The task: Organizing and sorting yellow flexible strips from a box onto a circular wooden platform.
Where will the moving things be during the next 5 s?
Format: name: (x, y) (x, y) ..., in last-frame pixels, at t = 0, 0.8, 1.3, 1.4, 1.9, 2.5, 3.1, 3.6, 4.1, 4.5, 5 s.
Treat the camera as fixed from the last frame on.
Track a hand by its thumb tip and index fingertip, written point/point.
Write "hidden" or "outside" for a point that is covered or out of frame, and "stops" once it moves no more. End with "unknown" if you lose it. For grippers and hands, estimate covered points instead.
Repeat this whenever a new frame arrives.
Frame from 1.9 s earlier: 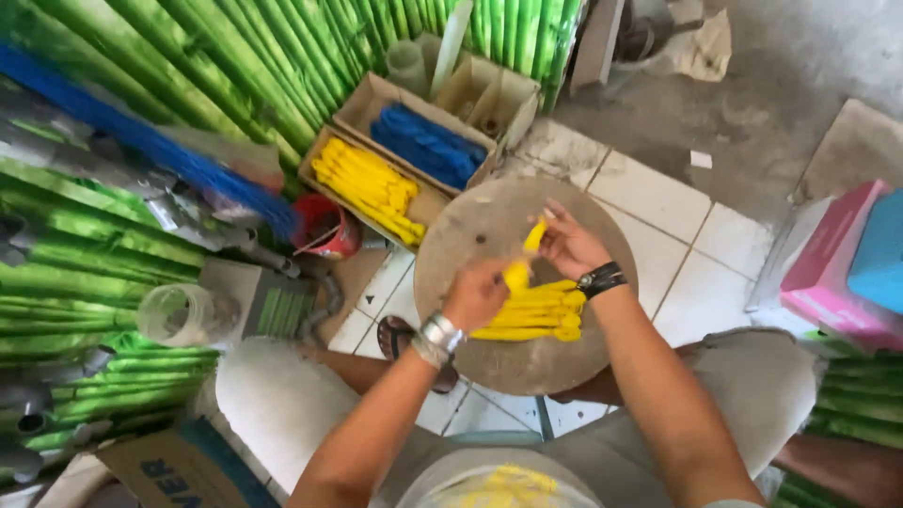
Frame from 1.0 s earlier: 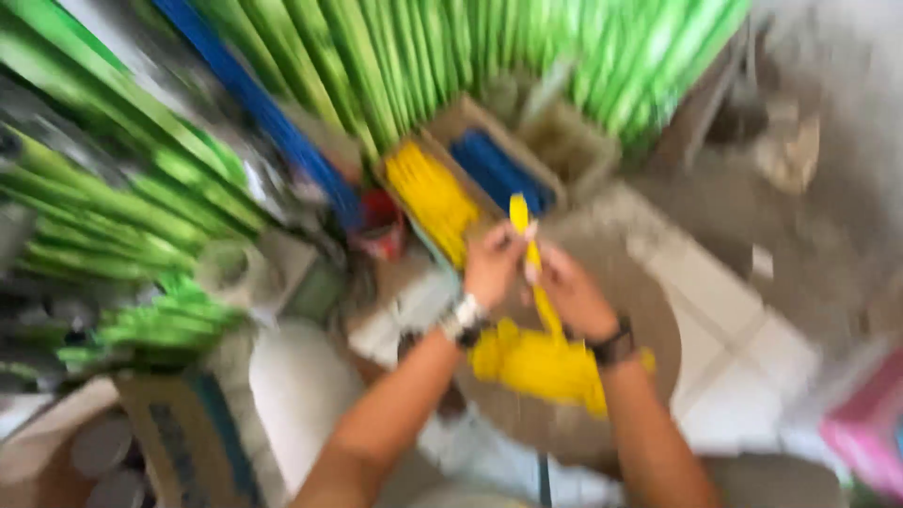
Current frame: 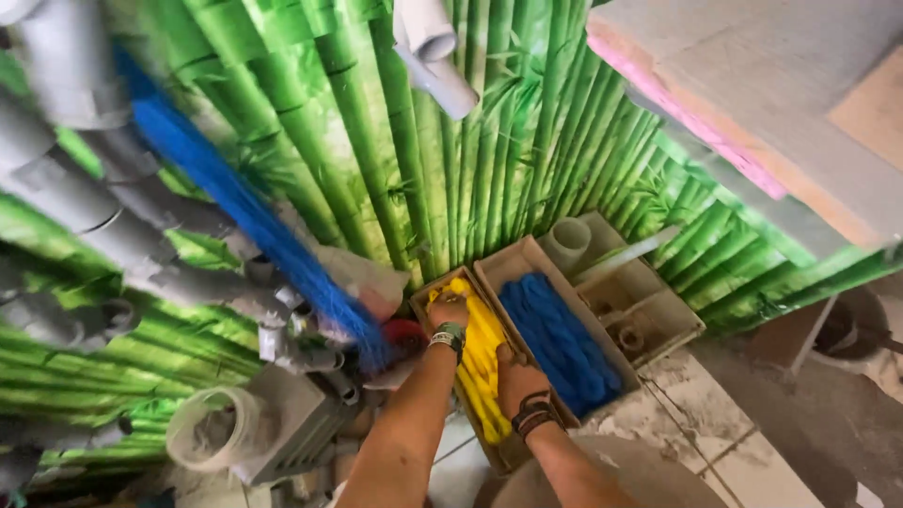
yellow string bundle: outside outside outside outside outside outside outside (466, 362) (466, 339) hidden hidden
left hand: (463, 295)/(459, 296) (511, 331)/(506, 335) outside outside outside outside outside (492, 371)/(489, 359) (466, 357)/(471, 350) (487, 350)/(486, 346) outside/(596, 503)
right hand: (505, 386)/(505, 354) (558, 423)/(558, 406) outside outside outside outside/(652, 501) (619, 443)/(613, 383) (480, 327)/(481, 302) (472, 326)/(467, 312) (478, 339)/(475, 326) outside

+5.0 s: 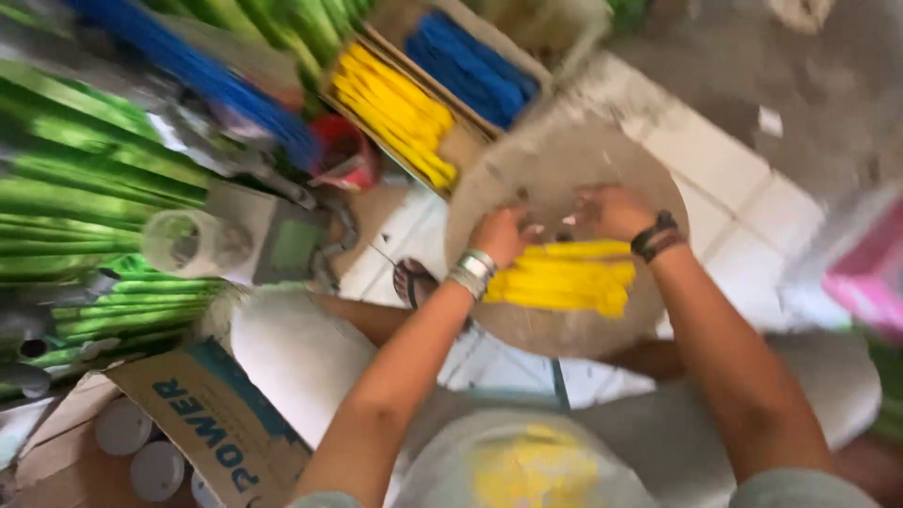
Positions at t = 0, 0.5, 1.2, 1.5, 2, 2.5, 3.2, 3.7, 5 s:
yellow string bundle: (567, 250) (575, 233) (552, 196) (544, 180) (440, 142) (393, 124) hidden hidden hidden
yellow string bundle: (554, 267) (554, 267) (554, 267) (554, 267) (554, 267) (554, 267) (554, 267) (554, 267) (541, 165)
left hand: (537, 228)/(533, 209) (543, 240)/(541, 227) (545, 179)/(540, 177) (536, 188)/(525, 170) (473, 168)/(479, 163) (388, 129)/(386, 129) (403, 120)/(401, 119) (518, 227)/(519, 215) (528, 190)/(514, 170)
right hand: (573, 221)/(576, 200) (602, 238)/(605, 223) (563, 221)/(573, 210) (551, 218)/(557, 203) (449, 144)/(435, 121) (379, 112)/(385, 107) (426, 142)/(418, 129) (578, 252)/(578, 237) (546, 177)/(548, 160)

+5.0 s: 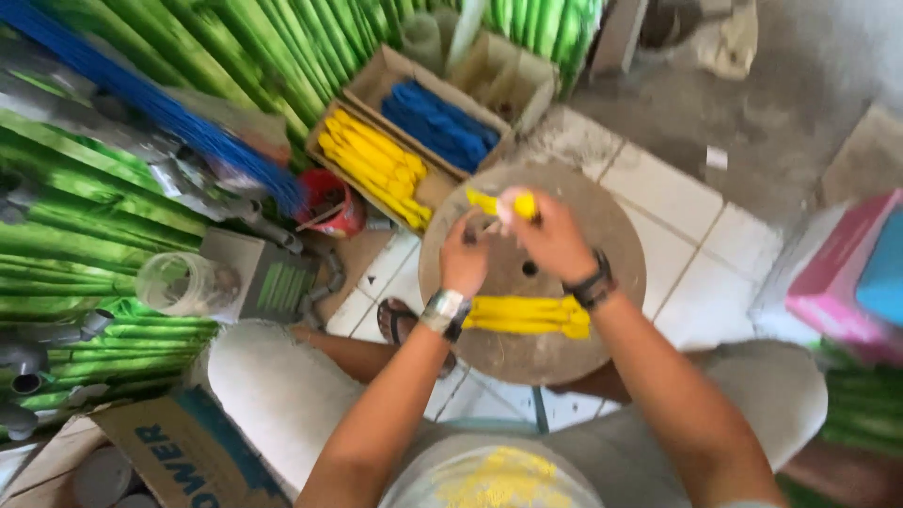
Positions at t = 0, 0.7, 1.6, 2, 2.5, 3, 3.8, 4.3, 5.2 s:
yellow string bundle: (502, 205) (422, 173) (402, 175) hidden hidden hidden hidden hidden hidden
yellow string bundle: (522, 302) (522, 302) (522, 302) (522, 302) (522, 302) (522, 242) (514, 226) (456, 196) (397, 188)
left hand: (495, 227)/(483, 212) (422, 155)/(416, 178) (392, 152)/(389, 155) (398, 158)/(392, 158) (492, 255)/(494, 245) (492, 257)/(495, 266) (512, 260)/(524, 248) (442, 167)/(441, 167) (366, 168)/(368, 178)
right hand: (505, 215)/(507, 200) (462, 228)/(457, 218) (422, 189)/(417, 178) (463, 190)/(459, 181) (565, 293)/(567, 277) (571, 255)/(571, 241) (502, 208)/(492, 183) (472, 226)/(474, 197) (404, 193)/(405, 181)

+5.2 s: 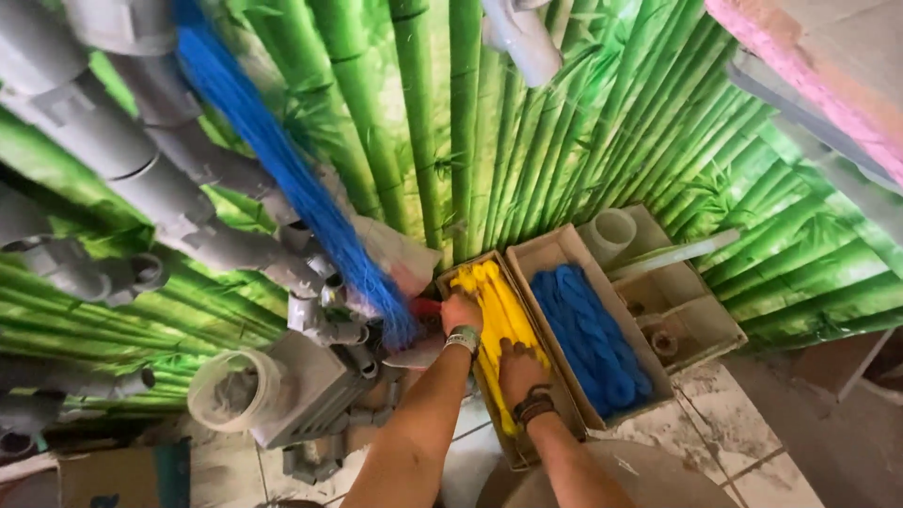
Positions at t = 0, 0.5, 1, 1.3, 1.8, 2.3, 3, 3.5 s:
yellow string bundle: outside outside outside outside outside outside (572, 389) (511, 347)
left hand: (473, 295)/(469, 302) (480, 298)/(472, 309) (565, 452)/(558, 435) outside outside outside (564, 473)/(594, 461) (499, 322)/(505, 305)
right hand: (501, 356)/(508, 343) (500, 357)/(511, 341) outside outside outside outside (590, 496)/(600, 453) (519, 367)/(525, 353)

